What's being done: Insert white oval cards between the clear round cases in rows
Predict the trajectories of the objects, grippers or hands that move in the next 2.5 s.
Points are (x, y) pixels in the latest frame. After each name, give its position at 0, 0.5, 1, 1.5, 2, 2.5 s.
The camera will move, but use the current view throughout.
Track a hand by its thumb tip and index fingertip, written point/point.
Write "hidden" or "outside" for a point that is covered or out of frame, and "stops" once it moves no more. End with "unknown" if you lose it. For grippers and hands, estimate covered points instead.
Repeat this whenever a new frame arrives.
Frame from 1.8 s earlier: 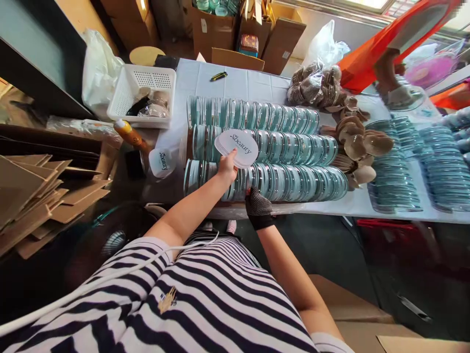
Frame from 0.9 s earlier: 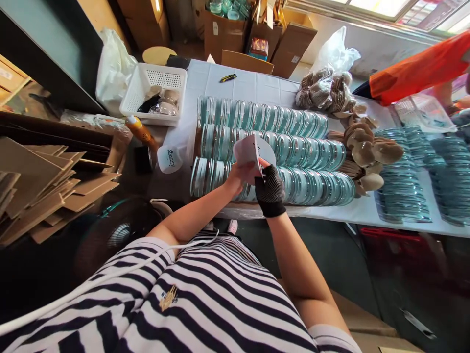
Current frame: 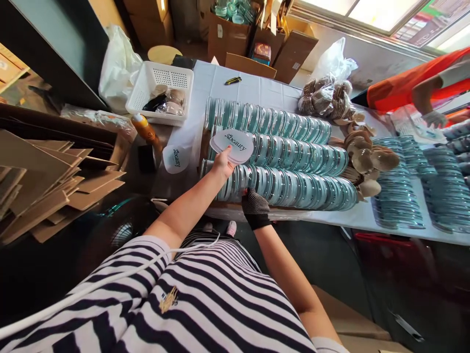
stack of white oval cards: (233, 145) (244, 147) (229, 139) (222, 142) (219, 141) (228, 149)
white oval card: hidden hidden (255, 190) (231, 189) (226, 182) hidden
left hand: (232, 145)/(231, 141) (243, 150)/(240, 145) (228, 142)/(227, 138) (218, 141)/(219, 138) (215, 140)/(216, 137) (228, 149)/(227, 148)
right hand: (246, 194)/(245, 193) (262, 170)/(272, 157) (260, 198)/(267, 187) (233, 197)/(234, 198) (225, 198)/(221, 192) (240, 163)/(248, 145)

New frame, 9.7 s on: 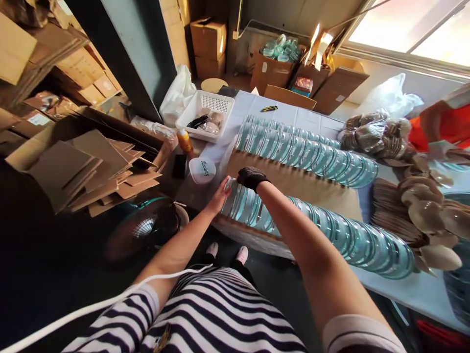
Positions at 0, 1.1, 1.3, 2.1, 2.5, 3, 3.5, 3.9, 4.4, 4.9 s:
left hand: (231, 188)/(230, 176) (232, 183)/(232, 173) (230, 184)/(231, 173) (245, 199)/(248, 188) (248, 202)/(254, 191) (255, 211)/(261, 193) (260, 214)/(268, 195) (271, 221)/(280, 202) (270, 219)/(278, 201) (288, 227)/(294, 205)
right hand: (237, 180)/(238, 180) (232, 197)/(232, 196) (224, 220)/(225, 220) (249, 200)/(251, 199) (252, 215)/(252, 215) (263, 196)/(264, 193) (265, 223)/(262, 221) (276, 198)/(283, 198) (277, 218)/(275, 214) (299, 209)/(298, 206)

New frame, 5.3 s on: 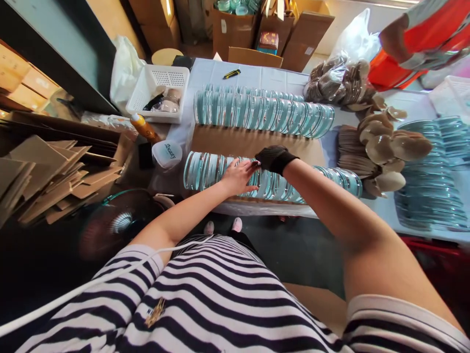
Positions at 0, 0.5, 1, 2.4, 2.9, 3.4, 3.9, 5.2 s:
left hand: (256, 187)/(260, 166) (264, 186)/(266, 167) (271, 189)/(273, 166) (290, 191)/(291, 171) (308, 192)/(307, 170) (306, 191)/(304, 173) (316, 191)/(314, 169) (331, 196)/(334, 175)
right hand: (260, 166)/(260, 164) (268, 188)/(268, 188) (277, 172)/(276, 171) (294, 191)/(290, 192) (312, 172)/(309, 172) (307, 194)/(305, 192) (325, 178)/(321, 176) (331, 173)/(329, 171)

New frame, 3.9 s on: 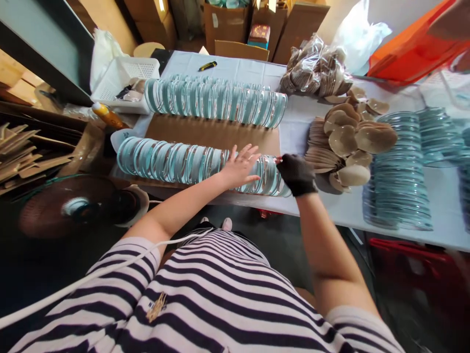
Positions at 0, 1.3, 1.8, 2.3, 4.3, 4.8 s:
stack of white oval cards: (122, 139) (122, 139) (122, 139) (122, 139) (122, 139) (148, 145)
left hand: (258, 178)/(259, 156) (276, 185)/(282, 163) (276, 185)/(281, 164) (275, 185)/(280, 164) (154, 135)/(149, 121) (141, 144)/(135, 140)
right hand: (271, 166)/(273, 165) (283, 163)/(283, 161) (281, 164)/(283, 162) unknown

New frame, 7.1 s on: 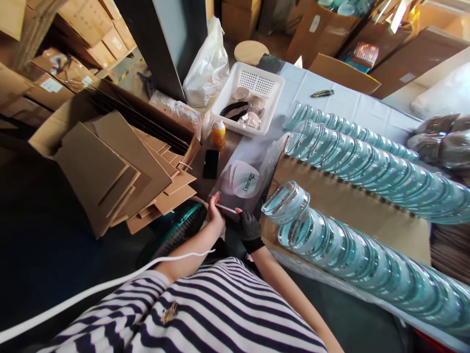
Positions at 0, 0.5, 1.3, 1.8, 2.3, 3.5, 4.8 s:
stack of white oval cards: (228, 209) (243, 214) (278, 264) (318, 315) (326, 302) outside outside
left hand: (209, 195)/(218, 189) (238, 192)/(241, 184) (276, 211)/(274, 192) (296, 270)/(294, 264) (309, 278)/(297, 259) (356, 330)/(338, 312) (431, 326)/(411, 301)
right hand: (241, 217)/(235, 208) (246, 221)/(244, 216) (287, 265)/(282, 252) (332, 285)/(307, 246) (323, 297)/(308, 263) (374, 350)/(355, 314) outside

